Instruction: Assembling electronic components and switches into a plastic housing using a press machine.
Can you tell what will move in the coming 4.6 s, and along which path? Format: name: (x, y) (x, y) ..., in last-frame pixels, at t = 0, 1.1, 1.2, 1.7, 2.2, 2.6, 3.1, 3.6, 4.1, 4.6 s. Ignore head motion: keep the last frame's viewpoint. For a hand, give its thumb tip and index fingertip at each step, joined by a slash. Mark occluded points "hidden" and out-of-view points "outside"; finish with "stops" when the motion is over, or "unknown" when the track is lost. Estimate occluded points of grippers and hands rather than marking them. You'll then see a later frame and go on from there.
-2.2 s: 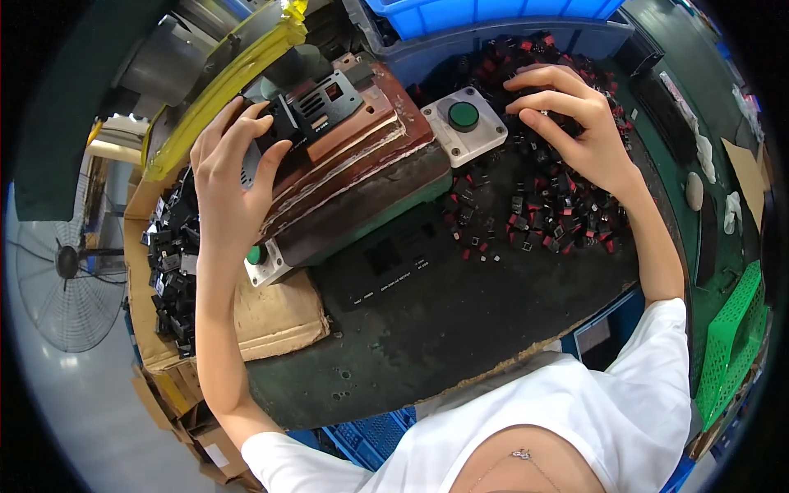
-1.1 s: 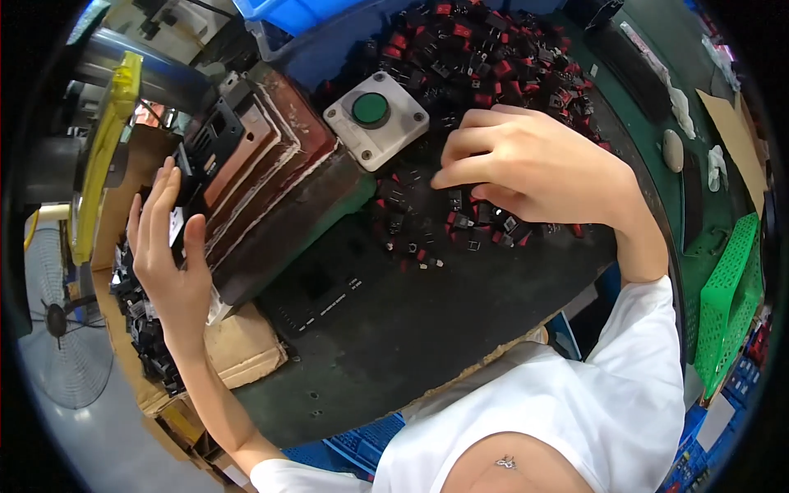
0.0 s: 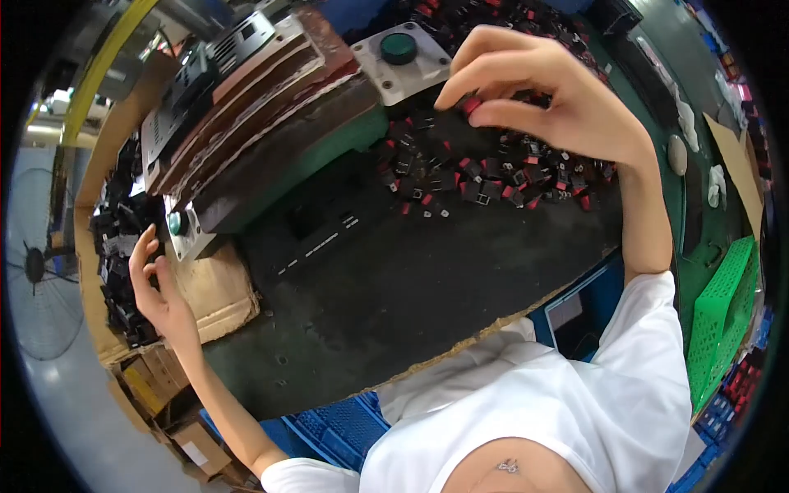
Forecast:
black plastic faceplate: (197, 81) (197, 81) (197, 81) (197, 81) (197, 81) (197, 81) (197, 81) (197, 96) (268, 272) (316, 279)
black square power socket: (191, 74) (191, 74) (191, 74) (191, 74) (191, 74) (191, 74) (191, 74) (196, 80) (244, 248) (294, 266)
red rocker switch: (470, 105) outside outside (269, 22) (279, 15) (279, 15) (279, 15) (310, 71) (345, 138) (380, 204)
left hand: (155, 257)/(148, 230) (199, 266)/(167, 242) (205, 261)/(171, 237) (225, 267)/(187, 240) (246, 269)/(199, 235) (248, 269)/(199, 228) (177, 276)/(103, 266) (179, 275)/(103, 274) (264, 311)/(251, 301) (264, 304)/(249, 279)
right hand: (480, 121)/(453, 104) (273, 16)/outside (267, 16)/(261, 4) (246, 41)/(229, 30) (437, 46)/(429, 40) (440, 49)/(434, 42) (377, 10)/(363, 3) (195, 108)/(182, 44) (305, 280)/(246, 277) (379, 222)/(363, 206)

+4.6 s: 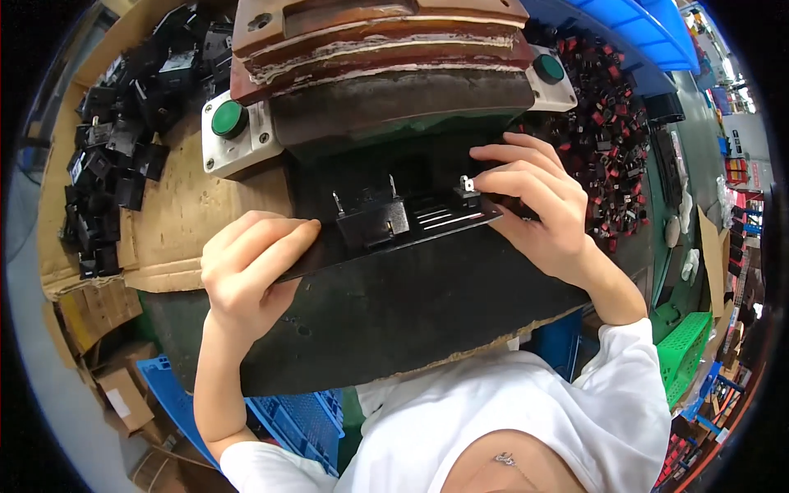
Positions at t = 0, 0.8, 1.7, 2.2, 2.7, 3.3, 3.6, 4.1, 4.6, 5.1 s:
black plastic faceplate: (388, 244) (398, 268) (391, 269) (235, 298) (178, 361) (169, 421) hidden hidden hidden hidden
black plastic faceplate: (415, 187) (415, 187) (415, 187) (415, 187) (415, 187) (415, 187) (415, 187) (393, 177) outside outside
black square power socket: (372, 223) (384, 245) (382, 262) (228, 303) (175, 369) hidden hidden hidden hidden hidden
black square power socket: hidden hidden hidden hidden hidden hidden hidden hidden (85, 187) (138, 61)
red rocker switch: (467, 189) (484, 229) (481, 249) (347, 221) (161, 308) hidden hidden hidden hidden hidden
left hand: (306, 259)/(308, 224) (343, 302)/(331, 295) (273, 269)/(314, 244) (190, 357)/(183, 319) (178, 406)/(189, 396) (188, 440)/(172, 419) (148, 393)/(133, 367) (142, 183)/(114, 164) (70, 216)/(79, 171) (168, 62)/(153, 18)
right hand: (477, 206)/(481, 187) (477, 232)/(515, 226) (492, 225)/(516, 271) (518, 204)/(493, 253) (495, 199)/(481, 239) (482, 190)/(476, 226) (473, 203)/(477, 189) (440, 185)/(438, 166) outside (382, 4)/outside

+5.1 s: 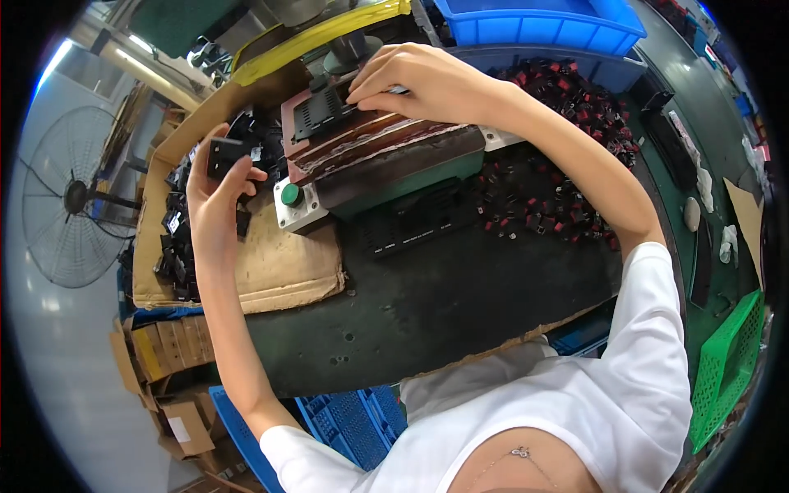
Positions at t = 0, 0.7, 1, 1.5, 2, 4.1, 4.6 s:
black plastic faceplate: (345, 104) (362, 91) stops
black square power socket: (227, 158) (350, 84) stops
red rocker switch: hidden hidden hidden hidden hidden (560, 112) (544, 112)
left hand: (248, 160)/(228, 129) (347, 95)/(340, 74) (348, 93)/(341, 73) (344, 97)/(335, 77) (347, 112)/(337, 86) unknown
right hand: (366, 108)/(358, 98) (539, 111)/(530, 99) (564, 94)/(557, 86) (570, 87)/(568, 80) (571, 112)/(573, 109) (564, 127)/(556, 104) (548, 128)/(537, 102)

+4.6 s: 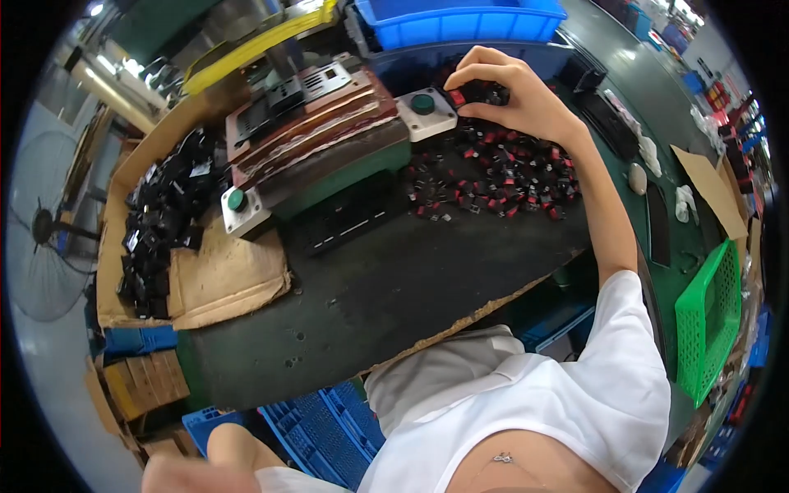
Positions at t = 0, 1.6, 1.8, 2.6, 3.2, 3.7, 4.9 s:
red rocker switch: (456, 97) (364, 76) (336, 76) (327, 71) stops
right hand: (463, 112)/(449, 89) (374, 90)/(358, 67) (343, 86)/(328, 67) (333, 77)/(323, 62) (331, 73)/(327, 62) (336, 75)/(326, 63) (388, 72)/(390, 66)

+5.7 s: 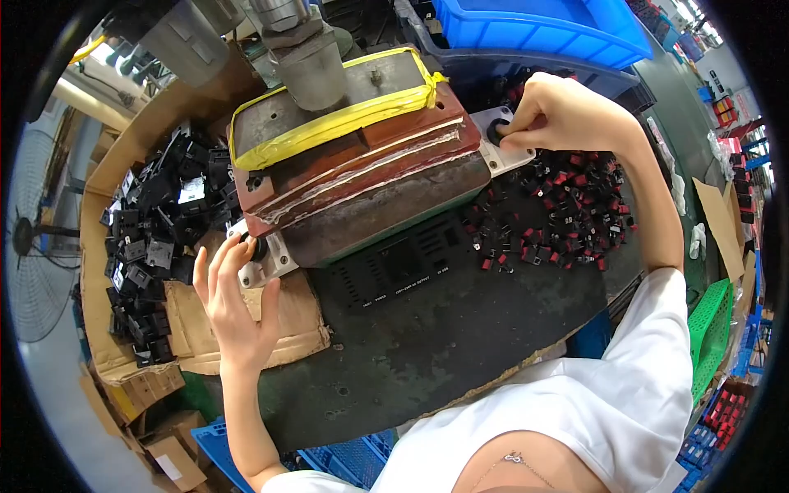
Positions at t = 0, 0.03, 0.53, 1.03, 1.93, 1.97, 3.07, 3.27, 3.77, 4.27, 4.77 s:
black plastic faceplate: (335, 110) (335, 110) (335, 110) (335, 110) (376, 334) (384, 332) (389, 303) (401, 340) (395, 326) (306, 350) (243, 491)
black square power socket: (328, 102) (328, 102) (328, 102) (328, 102) (381, 318) (388, 315) (367, 297) (389, 340) (385, 322) (302, 351) outside
red rocker switch: (399, 74) (399, 74) (399, 74) (399, 74) hidden hidden (449, 269) (474, 317) (468, 287) (387, 331) (260, 476)
left hand: (266, 279)/(238, 239) (265, 278)/(234, 238) (177, 301)/(127, 274) (198, 316)/(142, 290) (341, 351)/(336, 330) (339, 343)/(344, 336) (318, 330)/(328, 314) (312, 339)/(339, 331) (259, 318)/(341, 342) (256, 370)/(253, 343) outside
right hand: (512, 142)/(534, 130) (512, 142)/(535, 130) (510, 144)/(533, 132) (465, 54)/(470, 52) (425, 318)/(395, 288) (433, 309)/(413, 278) (464, 284)/(480, 277) (462, 298)/(519, 305) (468, 266)/(526, 288) (448, 319)/(469, 350) (452, 307)/(462, 325)

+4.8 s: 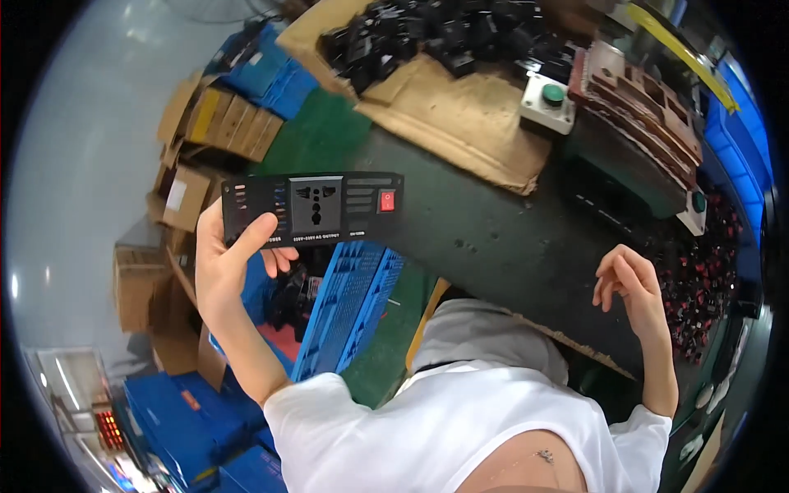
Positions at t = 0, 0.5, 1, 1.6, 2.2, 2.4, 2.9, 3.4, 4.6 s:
black plastic faceplate: (604, 197) (604, 197) (604, 197) (599, 194) (658, 98) (670, 109) stops
black square power socket: hidden hidden hidden (426, 57) (523, 22) (595, 23) (657, 84) (654, 89) (651, 88)
left hand: (270, 213)/(271, 207) (204, 265)/(198, 261) (311, 202)/(304, 203) (449, 67)/(420, 55) (504, 4)/(517, 0) (581, 19)/(590, 10) (648, 90)/(651, 65) (640, 101)/(649, 72) (561, 52)/(572, 18)
right hand: (617, 254)/(603, 277) (626, 222)/(629, 201) (607, 218)/(614, 208) (615, 218)/(618, 201) (677, 113)/(681, 100) (725, 142)/(724, 125) (759, 213)/(751, 206) (751, 207)/(741, 201) (719, 260)/(713, 228)

